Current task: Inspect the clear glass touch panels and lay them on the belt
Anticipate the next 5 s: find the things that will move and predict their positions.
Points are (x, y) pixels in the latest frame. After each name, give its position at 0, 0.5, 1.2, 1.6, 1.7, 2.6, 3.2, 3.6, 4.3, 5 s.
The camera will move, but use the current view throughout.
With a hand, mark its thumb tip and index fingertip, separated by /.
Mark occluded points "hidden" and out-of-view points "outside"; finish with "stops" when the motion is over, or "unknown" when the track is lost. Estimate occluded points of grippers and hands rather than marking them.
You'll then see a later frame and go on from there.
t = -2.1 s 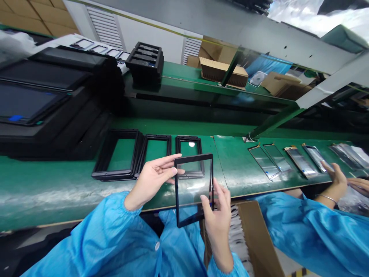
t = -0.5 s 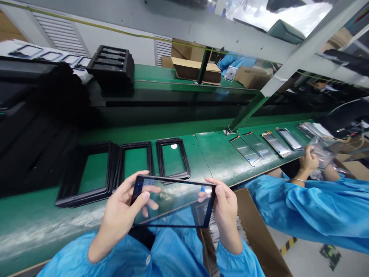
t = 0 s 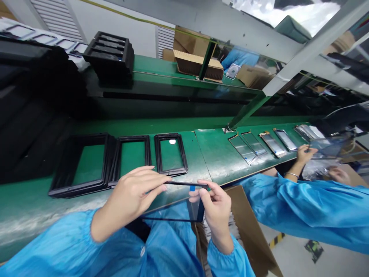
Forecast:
black-framed glass touch panel: (173, 202) (168, 204) (176, 207) (171, 194) (170, 194) hidden outside outside stops
clear glass touch panel: (242, 149) (242, 149) (242, 149) (242, 149) (242, 149) (242, 149) (242, 149) (241, 150) (219, 186) (176, 201)
black plastic bezel frame: (171, 155) (171, 155) (171, 155) (171, 155) (171, 155) (171, 155) (171, 155) (170, 155) (170, 167) (176, 185)
left hand: (165, 185)/(172, 181) (167, 177)/(171, 168) (168, 190)/(174, 174) (150, 176)/(149, 162) (150, 176)/(150, 157) outside outside (158, 140)/(156, 137) (161, 148)/(163, 137) (157, 175)/(159, 160)
right hand: (200, 185)/(196, 182) (201, 174)/(188, 178) (204, 174)/(194, 169) (203, 181)/(201, 175) (201, 180)/(199, 177) (166, 165)/(169, 152) (197, 175)/(193, 168) (233, 151)/(236, 150) (226, 193)/(227, 184) (192, 191)/(198, 174)

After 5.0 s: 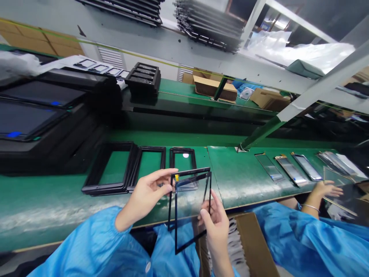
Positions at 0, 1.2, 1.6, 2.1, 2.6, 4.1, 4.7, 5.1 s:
clear glass touch panel: (193, 212) (190, 203) (205, 205) (192, 197) (202, 188) (200, 196) (191, 206) (189, 203)
black plastic bezel frame: (189, 198) (186, 211) (182, 220) (181, 210) (180, 208) (172, 220) (183, 216) (184, 211)
left hand: (175, 185)/(177, 171) (176, 188)/(176, 175) (168, 195)/(170, 181) (174, 190)/(177, 177) (165, 187)/(159, 175) (173, 189)/(176, 184) (171, 191)/(174, 180) (173, 189)/(181, 176)
right hand: (203, 207)/(210, 191) (209, 198)/(215, 181) (209, 190)/(206, 186) (208, 190)/(198, 196) (222, 189)/(212, 202) (209, 189)/(195, 201) (225, 190)/(209, 187) (213, 197)/(210, 195)

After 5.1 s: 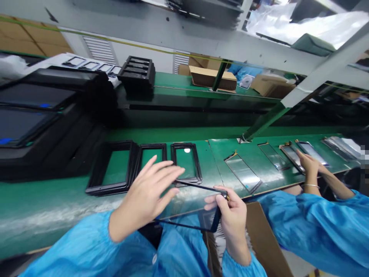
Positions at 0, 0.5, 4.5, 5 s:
clear glass touch panel: (187, 206) (129, 181) outside outside
black plastic bezel frame: (187, 206) (129, 181) outside outside
left hand: (174, 187)/(181, 173) (103, 205)/(104, 176) unknown
right hand: (216, 191)/(213, 189) (186, 157)/(186, 147) (211, 177)/(209, 165) (224, 184)/(229, 172)

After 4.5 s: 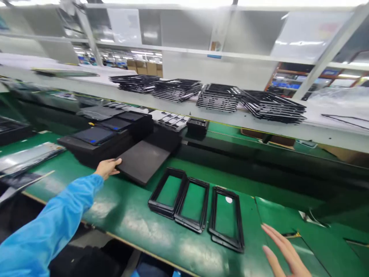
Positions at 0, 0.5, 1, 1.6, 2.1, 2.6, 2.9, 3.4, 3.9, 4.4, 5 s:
clear glass touch panel: (306, 254) (315, 272) outside (244, 266) (237, 258) (242, 241) (239, 239) (240, 239) (240, 239) (239, 238) (243, 238)
black plastic bezel frame: (168, 190) (168, 190) (169, 187) (222, 238) (228, 239) (229, 241) (227, 250) (228, 252) (229, 254) stops
right hand: (265, 249)/(262, 230) (282, 276)/(292, 260) outside (249, 260)/(253, 243) (244, 257)/(249, 243) (244, 256)/(251, 242) (242, 257)/(251, 243) (243, 258)/(252, 245) (244, 261)/(253, 247) (242, 260)/(252, 245) (255, 251)/(261, 233)

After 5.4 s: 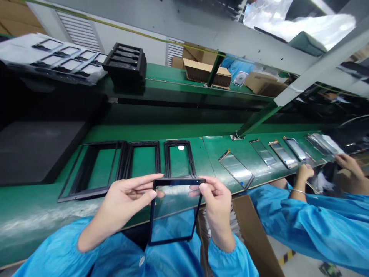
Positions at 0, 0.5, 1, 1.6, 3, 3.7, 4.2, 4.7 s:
clear glass touch panel: (175, 211) (175, 208) (179, 203) (176, 207) (179, 196) (145, 215) outside outside
black plastic bezel frame: (175, 211) (175, 208) (179, 203) (176, 207) (179, 196) (145, 215) outside outside
left hand: (161, 190)/(162, 177) (171, 194)/(177, 177) (161, 184)/(156, 177) (173, 188)/(180, 186) (156, 176)/(156, 168) (157, 186)/(166, 170) outside (55, 154)/(53, 150)
right hand: (201, 182)/(198, 179) (195, 184)/(187, 187) (217, 182)/(208, 196) (206, 190)/(203, 186) (218, 181)/(209, 176) (187, 187)/(185, 174) unknown

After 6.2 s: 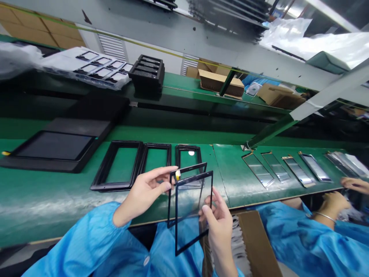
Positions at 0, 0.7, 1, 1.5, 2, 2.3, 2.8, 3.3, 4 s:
clear glass touch panel: (194, 212) (192, 208) (190, 208) (190, 206) (189, 209) (188, 220) (187, 217) (184, 204) (187, 213)
black plastic bezel frame: (187, 195) (188, 202) (189, 207) (189, 205) (189, 209) (187, 220) (186, 218) (183, 205) (186, 213)
left hand: (174, 183)/(177, 169) (175, 186)/(178, 171) (175, 185)/(178, 168) (175, 184)/(177, 168) (176, 188)/(178, 174) (174, 194)/(176, 180) (182, 207)/(192, 187) (170, 186)/(165, 174) (183, 194)/(189, 190)
right hand: (204, 204)/(210, 189) (201, 204)/(210, 187) (201, 203)/(209, 186) (200, 203)/(209, 186) (211, 197)/(218, 181) (214, 189)/(210, 185) (197, 193)/(194, 183) (223, 190)/(213, 201) (213, 199)/(210, 195)

